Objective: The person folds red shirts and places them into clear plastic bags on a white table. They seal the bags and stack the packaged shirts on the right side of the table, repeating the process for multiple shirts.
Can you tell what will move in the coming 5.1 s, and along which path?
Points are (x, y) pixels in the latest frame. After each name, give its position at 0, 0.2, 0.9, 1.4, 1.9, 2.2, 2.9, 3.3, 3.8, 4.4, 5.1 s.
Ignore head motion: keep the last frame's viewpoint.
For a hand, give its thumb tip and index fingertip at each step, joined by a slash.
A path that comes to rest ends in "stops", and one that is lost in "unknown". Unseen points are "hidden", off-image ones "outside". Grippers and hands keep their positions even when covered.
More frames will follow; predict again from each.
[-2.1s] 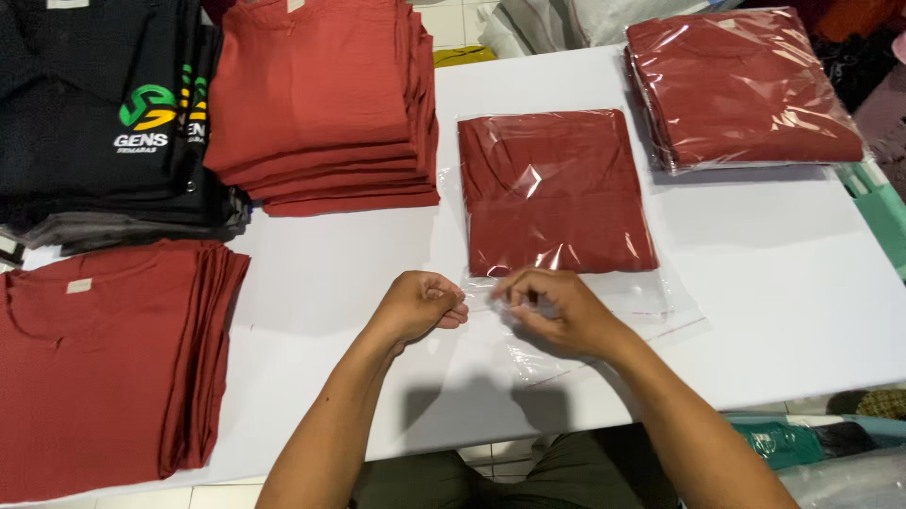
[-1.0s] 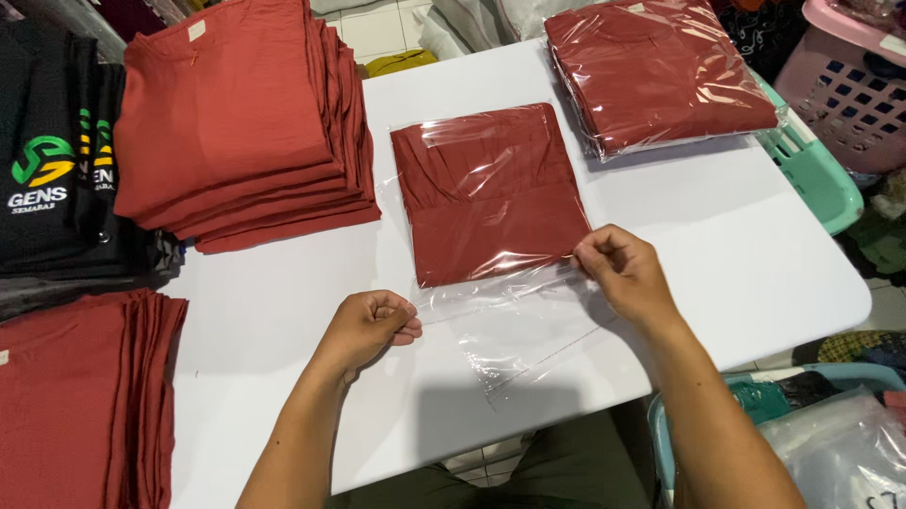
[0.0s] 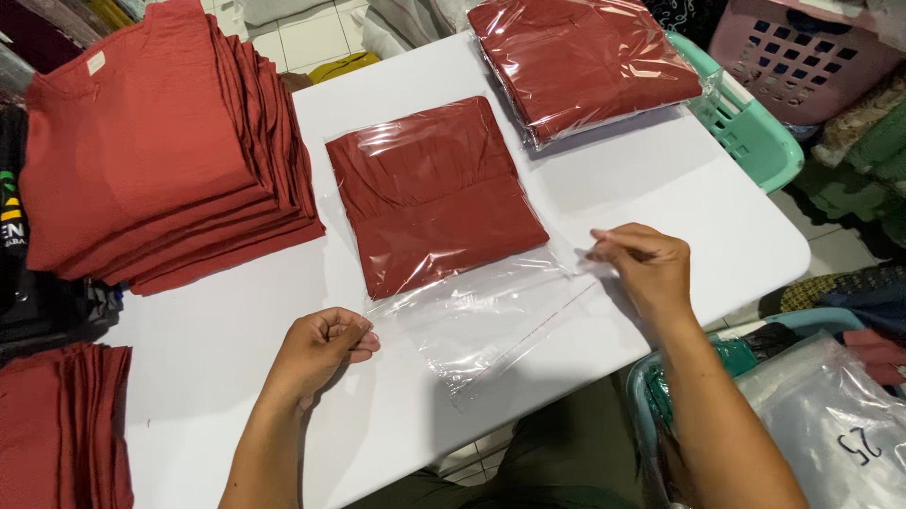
thin adhesive backing strip: (583, 260) (580, 275) (634, 274) (672, 376) hidden hidden hidden hidden hidden hidden hidden
left hand: (367, 327)/(371, 329) (367, 328)/(371, 331) (355, 323)/(366, 328) (354, 315)/(361, 323) (354, 337)/(363, 321) (377, 329)/(374, 321) (382, 335)/(384, 335) (378, 331)/(373, 330) (358, 332)/(353, 329) (333, 280)/(336, 282) (335, 272)/(341, 278)
right hand: (594, 245)/(595, 234) (587, 282)/(588, 277) (645, 280)/(676, 256) (684, 410)/(657, 373) (671, 337)/(685, 345) (581, 268)/(569, 258) (550, 272)/(548, 271) (547, 273)/(551, 276) (549, 267)/(547, 265) (549, 223)/(549, 226) (536, 226)/(542, 236)

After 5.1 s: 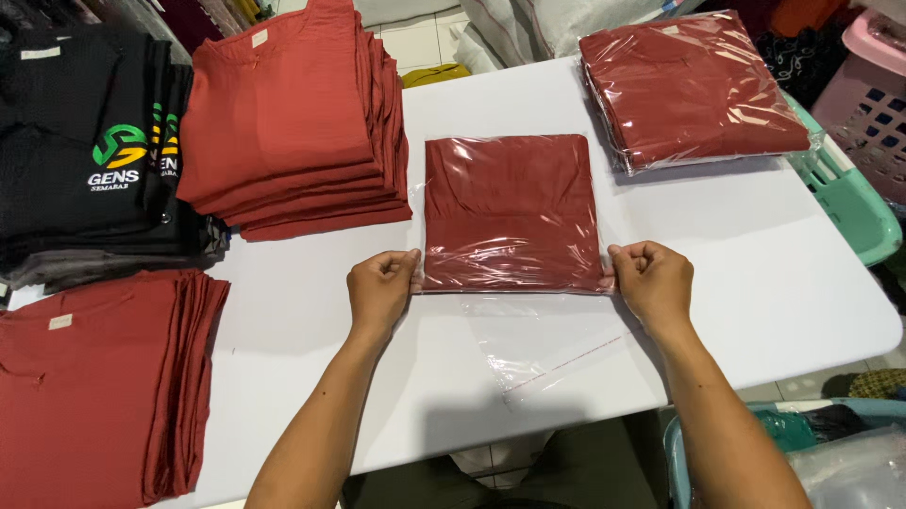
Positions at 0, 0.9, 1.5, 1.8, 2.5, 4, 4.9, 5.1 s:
red shirt in clear plastic bag: (511, 215) (510, 222) (505, 217) (503, 217) (503, 218) (703, 83) (672, 90) (678, 91)
left hand: (416, 254)/(419, 261) (424, 270)/(420, 275) (494, 188)/(486, 159) (492, 189)/(485, 165) (483, 181)/(475, 152) (644, 20)/(644, 11) (621, 50)/(588, 62) (622, 43)/(591, 59)
right hand: (612, 249)/(615, 259) (607, 272)/(629, 255) (503, 187)/(521, 149) (497, 189)/(517, 153) (492, 218)/(498, 174) (793, 92)/(800, 93) (745, 49)/(752, 46) (755, 42)/(758, 48)

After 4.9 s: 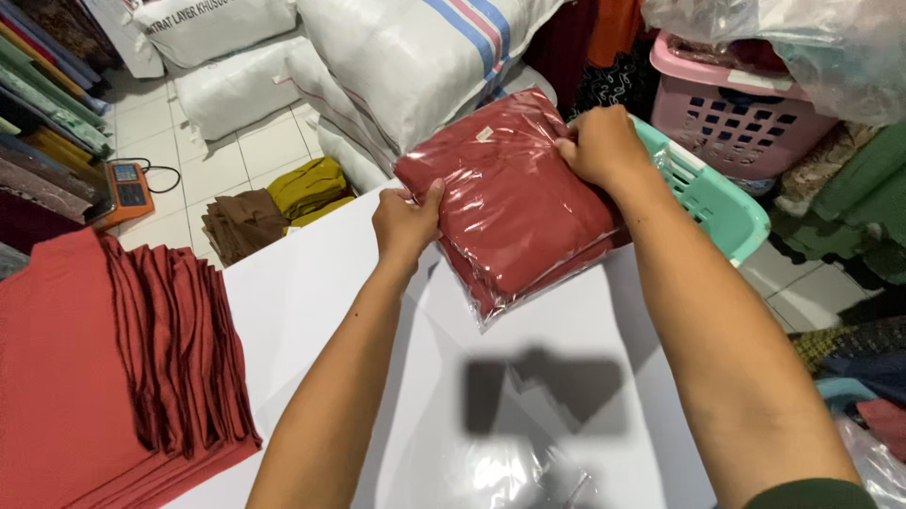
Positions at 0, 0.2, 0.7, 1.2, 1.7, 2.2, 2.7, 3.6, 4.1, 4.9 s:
empty clear plastic bag: (474, 438) (474, 438) (474, 438) (474, 438) (474, 438) (474, 438) (474, 438) (438, 372) outside outside
left hand: (436, 186)/(412, 197) (434, 179)/(414, 193) (433, 185)/(421, 197) (438, 188)/(392, 170) (507, 196)/(477, 162) (509, 196)/(475, 162) (476, 416)/(425, 362) (456, 445)/(431, 415) outside outside
right hand: (559, 143)/(564, 136) (564, 135)/(570, 139) (553, 143)/(568, 147) (571, 116)/(579, 70) (511, 159)/(524, 120) (509, 160)/(529, 115) (575, 326)/(584, 273) (500, 466)/(492, 442) outside outside

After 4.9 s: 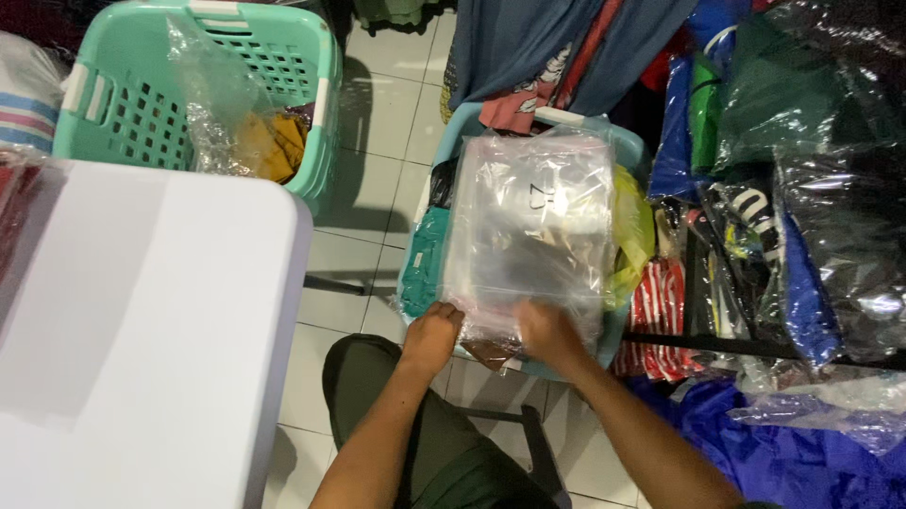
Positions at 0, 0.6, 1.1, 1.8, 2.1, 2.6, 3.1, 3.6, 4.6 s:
empty clear plastic bag: (531, 233) (529, 236) (533, 234) (534, 230) (532, 230) (530, 232) (523, 239) (428, 354) outside
left hand: (455, 324)/(460, 320) (316, 334)/(311, 320) (201, 415)/(189, 390) (199, 415)/(186, 390) (194, 416)/(182, 392) (193, 418)/(180, 393) (196, 417)/(181, 392) (137, 445)/(119, 420) outside
right hand: (519, 317)/(518, 321) (500, 327)/(501, 321) (506, 325)/(504, 314) (504, 328)/(510, 319) (531, 296)/(516, 304) (502, 293)/(505, 293) (519, 317)/(522, 311) (264, 323)/(278, 313) outside

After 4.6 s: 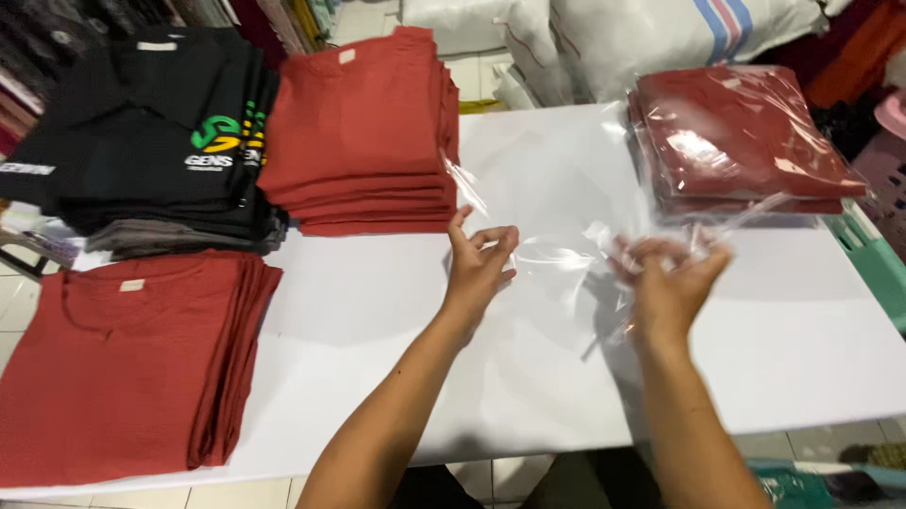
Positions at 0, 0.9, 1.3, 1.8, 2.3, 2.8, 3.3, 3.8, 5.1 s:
empty clear plastic bag: (559, 212) (533, 252) (533, 249) (551, 266) (568, 256) stops
folded red shirt: (113, 365) (113, 365) (113, 365) (113, 365) (113, 365) (113, 365) (132, 359) (126, 376) (386, 356)
left hand: (514, 231)/(468, 211) (515, 308)/(503, 274) (476, 320)/(476, 285) (465, 312)/(466, 306) (459, 310)/(460, 295) (62, 399)/(53, 396) outside outside/(47, 440) (311, 341)/(289, 355)
right hand: (636, 253)/(697, 230) (555, 274)/(547, 253) (532, 288)/(533, 250) (534, 278)/(537, 242) (527, 278)/(529, 236) (236, 388)/(212, 365) (162, 435)/(123, 399) (197, 396)/(170, 400) (416, 296)/(436, 261)

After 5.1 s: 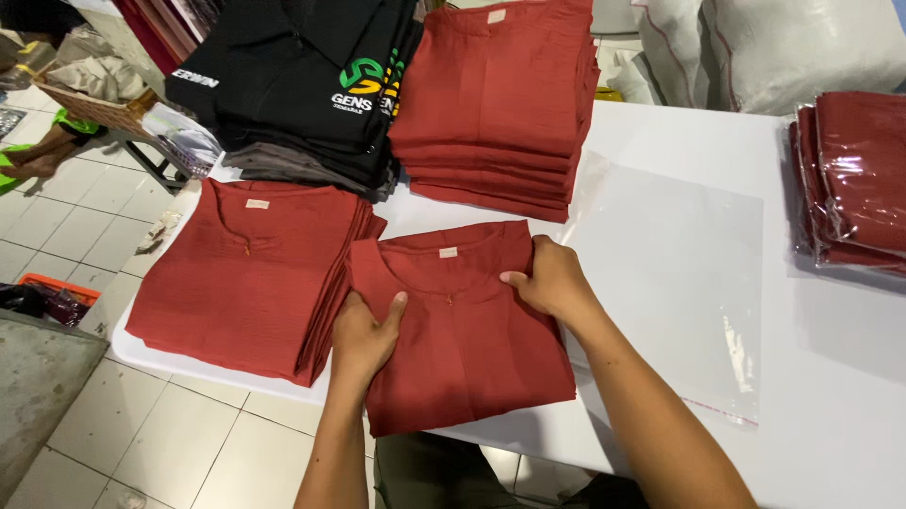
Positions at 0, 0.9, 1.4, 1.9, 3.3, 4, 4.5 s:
empty clear plastic bag: (668, 283) (668, 283) (668, 283) (668, 283) (668, 283) (611, 256) (621, 227)
folded red shirt: (460, 328) (523, 310) (523, 297) (527, 294) (646, 271) (790, 356) (720, 374)
left hand: (401, 296)/(375, 303) (477, 283)/(444, 279) (497, 278)/(469, 260) (488, 282)/(456, 263) (579, 344)/(582, 335) (639, 318)/(636, 324) (641, 276)/(641, 285)
right hand: (507, 278)/(533, 247) (597, 285)/(626, 286) (570, 277)/(576, 275) (579, 273)/(576, 275) (665, 269)/(660, 250) (824, 360)/(826, 354) (750, 394)/(756, 371)

